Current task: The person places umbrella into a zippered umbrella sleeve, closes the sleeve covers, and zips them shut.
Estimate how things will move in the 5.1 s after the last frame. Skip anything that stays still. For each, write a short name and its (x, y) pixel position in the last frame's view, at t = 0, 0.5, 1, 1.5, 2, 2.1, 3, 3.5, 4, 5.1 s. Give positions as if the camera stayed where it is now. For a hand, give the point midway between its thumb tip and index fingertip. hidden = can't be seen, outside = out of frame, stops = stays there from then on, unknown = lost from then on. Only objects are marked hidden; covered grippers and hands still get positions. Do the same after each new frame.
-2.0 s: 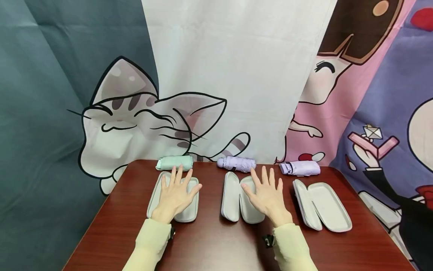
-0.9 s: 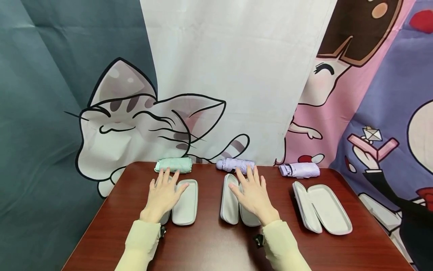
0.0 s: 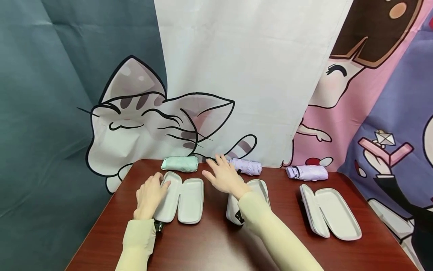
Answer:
mint green folded umbrella: (181, 164) (181, 164) (181, 164) (179, 163) (179, 163) (179, 164) (180, 166) (183, 164) (182, 163) (195, 182)
left hand: (164, 182) (159, 189) (158, 190) (158, 191) (156, 193) stops
right hand: (204, 166) (191, 166) (180, 159) (176, 160) (178, 164) (178, 165) (180, 168) (182, 165) (182, 165) (196, 178)

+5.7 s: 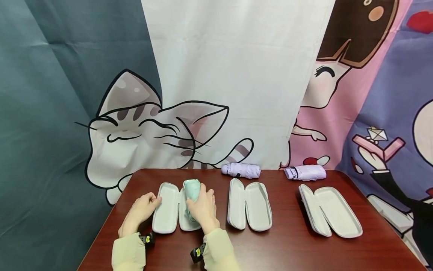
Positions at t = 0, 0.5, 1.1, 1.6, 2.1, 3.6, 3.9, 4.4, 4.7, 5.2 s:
mint green folded umbrella: (192, 198) (191, 204) (190, 205) (191, 206) (190, 207) (196, 208) stops
mint green zippered umbrella case: (178, 208) (178, 208) (178, 208) (178, 208) (179, 207) (185, 206) (186, 205) (188, 206) stops
left hand: (156, 203) (156, 203) (157, 202) (158, 201) (159, 200) (175, 190) (179, 190) (184, 190) (187, 189) (191, 190)
right hand: (195, 192) (192, 199) (190, 200) (188, 200) (194, 198) (202, 201) stops

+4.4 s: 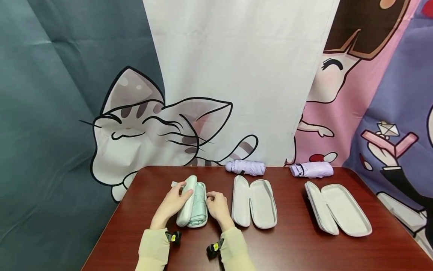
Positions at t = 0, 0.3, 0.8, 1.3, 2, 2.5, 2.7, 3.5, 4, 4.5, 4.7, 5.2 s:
left hand: (188, 187) (191, 186) (194, 187) (197, 189) (201, 192) (201, 193) (202, 193) (183, 188) (181, 197) stops
right hand: (206, 199) (206, 199) (206, 199) (206, 200) (206, 199) (206, 198) (206, 197) (206, 193) (204, 193) (202, 193) (200, 189) (193, 191)

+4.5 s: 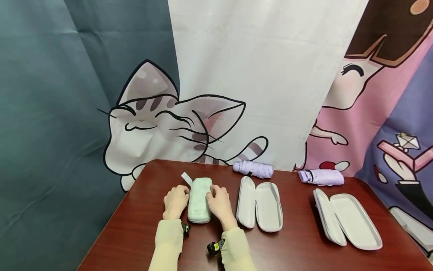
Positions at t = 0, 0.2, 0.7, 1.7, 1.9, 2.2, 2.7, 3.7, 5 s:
left hand: (188, 194) (188, 193) (189, 193) (188, 193) (188, 195) (186, 199) (181, 205) (172, 205) (170, 207)
right hand: (208, 191) (207, 187) (200, 188) (199, 189) (200, 190) (200, 191) (204, 193) (206, 197) (194, 206)

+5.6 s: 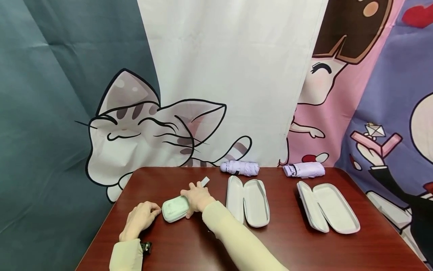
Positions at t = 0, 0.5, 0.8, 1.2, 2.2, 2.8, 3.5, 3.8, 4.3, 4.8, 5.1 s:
left hand: (158, 214) (159, 212) (159, 213) (159, 214) (159, 218) (160, 218) (160, 216) (160, 216) (164, 215) (166, 217) (165, 219)

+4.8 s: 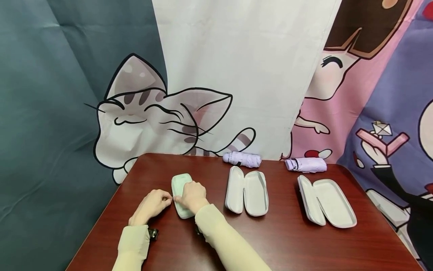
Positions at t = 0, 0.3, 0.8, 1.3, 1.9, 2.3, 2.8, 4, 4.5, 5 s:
left hand: (169, 202) (168, 205) (168, 205) (169, 204) (164, 204) stops
right hand: (180, 196) (179, 196) (184, 188) (179, 193) (179, 195) (183, 198) (186, 199) (188, 198) stops

